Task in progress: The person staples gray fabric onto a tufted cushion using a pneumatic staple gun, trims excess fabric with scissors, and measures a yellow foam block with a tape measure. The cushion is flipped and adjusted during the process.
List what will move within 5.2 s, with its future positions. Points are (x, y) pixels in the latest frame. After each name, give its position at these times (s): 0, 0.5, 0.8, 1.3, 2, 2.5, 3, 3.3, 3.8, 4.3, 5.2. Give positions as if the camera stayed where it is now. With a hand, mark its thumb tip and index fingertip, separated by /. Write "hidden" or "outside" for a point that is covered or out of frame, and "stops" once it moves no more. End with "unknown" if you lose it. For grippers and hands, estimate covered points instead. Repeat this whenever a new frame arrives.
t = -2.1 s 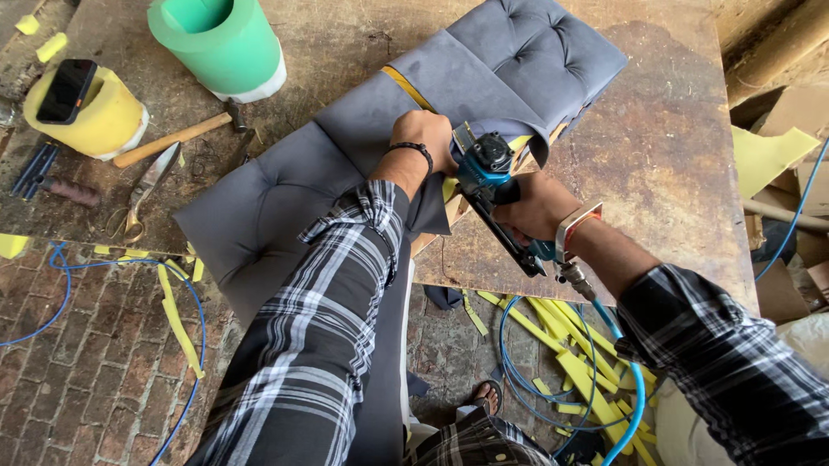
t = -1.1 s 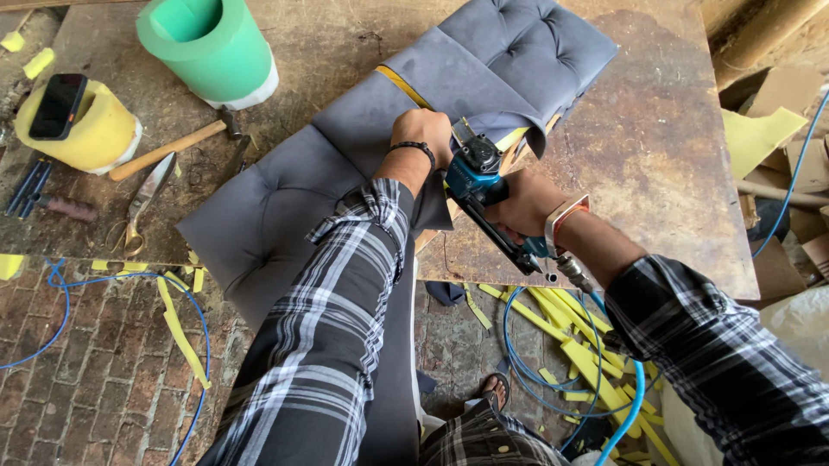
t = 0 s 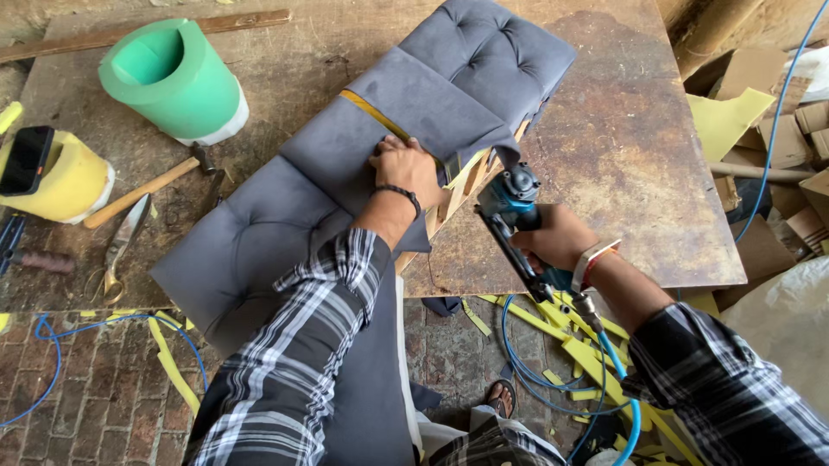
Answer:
blue pneumatic staple gun: (521, 223) (538, 185) (523, 160) (501, 166) (575, 223) (599, 231) (599, 231) (599, 231) (584, 233) (546, 202) (539, 176)
gray tufted cushion with gold strip: (352, 153) (347, 153) (347, 153) (350, 152) (346, 154) (361, 154) (339, 172) (337, 180) (342, 174) stops
left hand: (449, 191)/(413, 143) (456, 154)/(440, 137) (446, 155)/(443, 142) (447, 146)/(453, 133) (437, 158)/(431, 128) (460, 183)/(458, 185) (472, 163)/(462, 112) (473, 172)/(454, 109) (456, 181)/(444, 110) (455, 180)/(441, 110) (455, 182)/(450, 112)
right hand: (512, 244)/(518, 244) (520, 209)/(530, 213) (504, 187)/(516, 195) (498, 194)/(512, 202) (562, 251)/(573, 212) (514, 161)/(510, 158) (478, 171)/(469, 178) (459, 171)/(452, 179) (541, 269)/(565, 242) (511, 213)/(510, 220) (502, 177)/(499, 191)

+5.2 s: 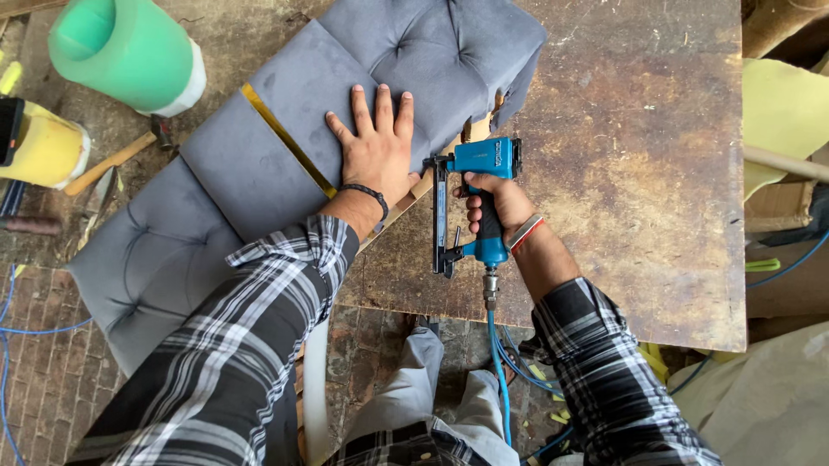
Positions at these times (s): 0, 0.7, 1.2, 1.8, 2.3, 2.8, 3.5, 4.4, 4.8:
blue pneumatic staple gun: (479, 194) (520, 224) (524, 239) (524, 239) (475, 244) (424, 235) (402, 255) (443, 214) (446, 217)
gray tufted cushion with gold strip: (269, 166) (276, 160) (288, 171) (291, 169) (292, 167) (289, 167) (295, 164) (278, 163) (276, 160)
left hand: (413, 176)/(406, 95) (430, 165)/(415, 94) (351, 163)/(339, 115) (373, 204)/(359, 139) (371, 199)/(358, 134) (367, 206)/(357, 136) (372, 206)/(365, 136) (398, 175)/(399, 118) (394, 173)/(397, 116)
right hand: (465, 177)/(461, 192) (495, 234)/(523, 202) (384, 217)/(386, 230) (454, 227)/(458, 213) (469, 260)/(472, 260) (423, 259)/(423, 245) (427, 268)/(418, 235) (440, 220)/(423, 215) (443, 233)/(445, 220)

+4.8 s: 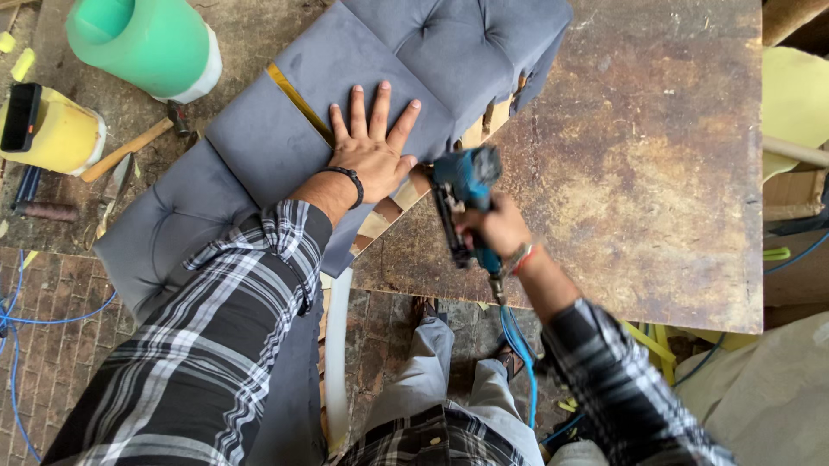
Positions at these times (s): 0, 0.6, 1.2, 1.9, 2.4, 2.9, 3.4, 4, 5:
blue pneumatic staple gun: (466, 201) (468, 195) (487, 190) (511, 194) (532, 227) (532, 227) (532, 227) (497, 218) (363, 291)
gray tufted cushion with gold strip: (295, 145) (297, 144) (296, 145) (299, 149) (319, 160) (325, 158) (327, 154) (327, 156) (335, 164)
left hand: (411, 159)/(415, 101) (418, 158)/(423, 99) (416, 158)/(419, 100) (410, 151)/(416, 100) (331, 190)/(313, 146) (342, 244)/(315, 152) (349, 238)/(300, 153) (342, 239)/(292, 157) (335, 239)/(326, 156)
right hand: (459, 219)/(461, 207) (490, 215)/(477, 180) (487, 196)/(470, 183) (495, 206)/(510, 196) (399, 260)/(399, 261) (347, 231)/(340, 247) (338, 230)/(332, 246) (488, 234)/(521, 200) (364, 285)/(369, 281)

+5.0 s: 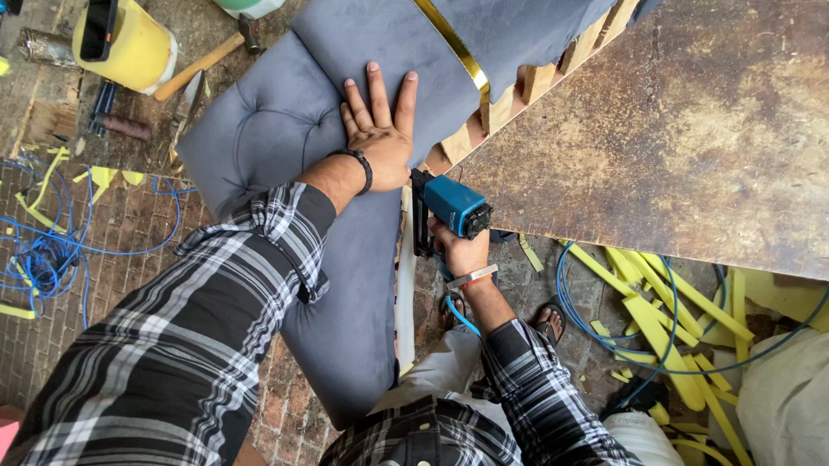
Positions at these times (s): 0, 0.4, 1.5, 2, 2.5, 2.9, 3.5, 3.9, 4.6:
blue pneumatic staple gun: (448, 214) (466, 205) (538, 153) (597, 151) (677, 168) (670, 159) (670, 159) hidden hidden
gray tufted cushion with gold strip: (414, 84) (403, 65) (397, 57) (396, 59) (400, 63) (414, 73) (420, 78) (425, 62) (327, 233)
left hand: (405, 170)/(407, 73) (440, 125)/(421, 47) (413, 167)/(457, 74) (426, 176)/(448, 78) (445, 170)/(449, 79) (461, 165)/(469, 79) (387, 257)/(348, 218) (329, 334)/(345, 343) outside
right hand: (432, 221)/(437, 218) (458, 215)/(461, 202) (513, 160)/(514, 153) (565, 174)/(585, 163) (583, 179)/(596, 155) (501, 114)/(514, 106) (517, 75)/(515, 86) (519, 27)/(508, 33) (429, 188)/(413, 167)

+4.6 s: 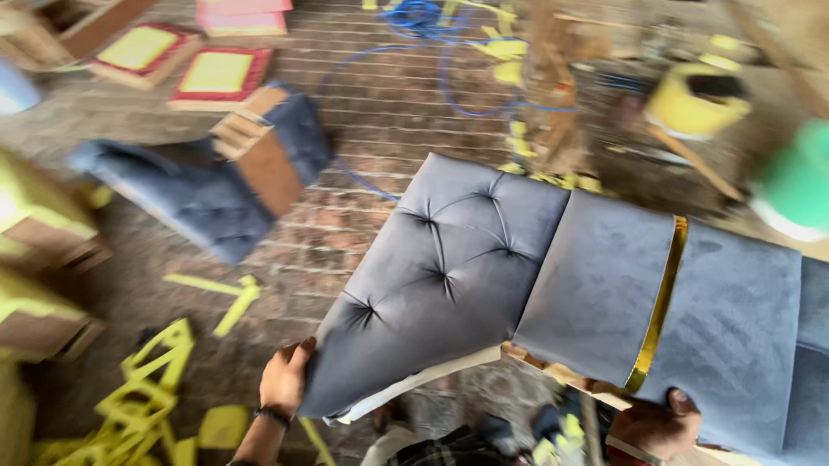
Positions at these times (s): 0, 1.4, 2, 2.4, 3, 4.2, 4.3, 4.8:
gray tufted cushion with gold strip: (602, 298) (360, 226) (353, 228) (333, 223) (299, 242) (284, 240) (280, 236) (263, 209)
loose gray fabric piece: (149, 166) (149, 166) (149, 166) (149, 166) (149, 166) (241, 157) (238, 169) (198, 185)
left hand: (309, 341)/(309, 345) (195, 282)/(192, 288) (169, 264)/(180, 265) (180, 312)/(186, 311) (186, 332)/(185, 335) (230, 306)/(196, 316) (238, 298)/(202, 301) (236, 212)/(241, 212)
right hand: (673, 394)/(673, 369) (401, 218)/(401, 225) (401, 221)/(396, 228) (365, 212)/(368, 219) (326, 231)/(330, 241) (334, 142)/(329, 148) (337, 187)/(333, 189) (267, 225)/(263, 230)

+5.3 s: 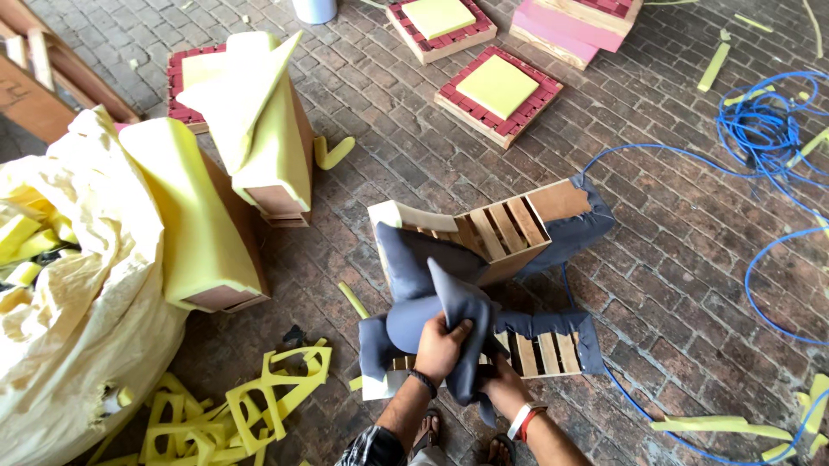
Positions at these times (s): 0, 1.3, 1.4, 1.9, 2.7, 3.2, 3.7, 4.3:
loose gray fabric piece: (451, 324) (399, 332) (394, 341) (394, 351) (384, 347) (390, 326) (390, 326) hidden
left hand: (469, 321)/(472, 317) (378, 340)/(357, 324) (389, 359)/(375, 342) (398, 395)/(387, 367) (391, 376)/(384, 360) (435, 333)/(432, 325) (551, 327)/(554, 322) outside
right hand: (473, 376)/(480, 342) (511, 396)/(509, 386) (515, 404)/(514, 393) (501, 420)/(501, 410) (501, 396)/(499, 389) (513, 378)/(507, 372) (624, 369)/(612, 362) outside

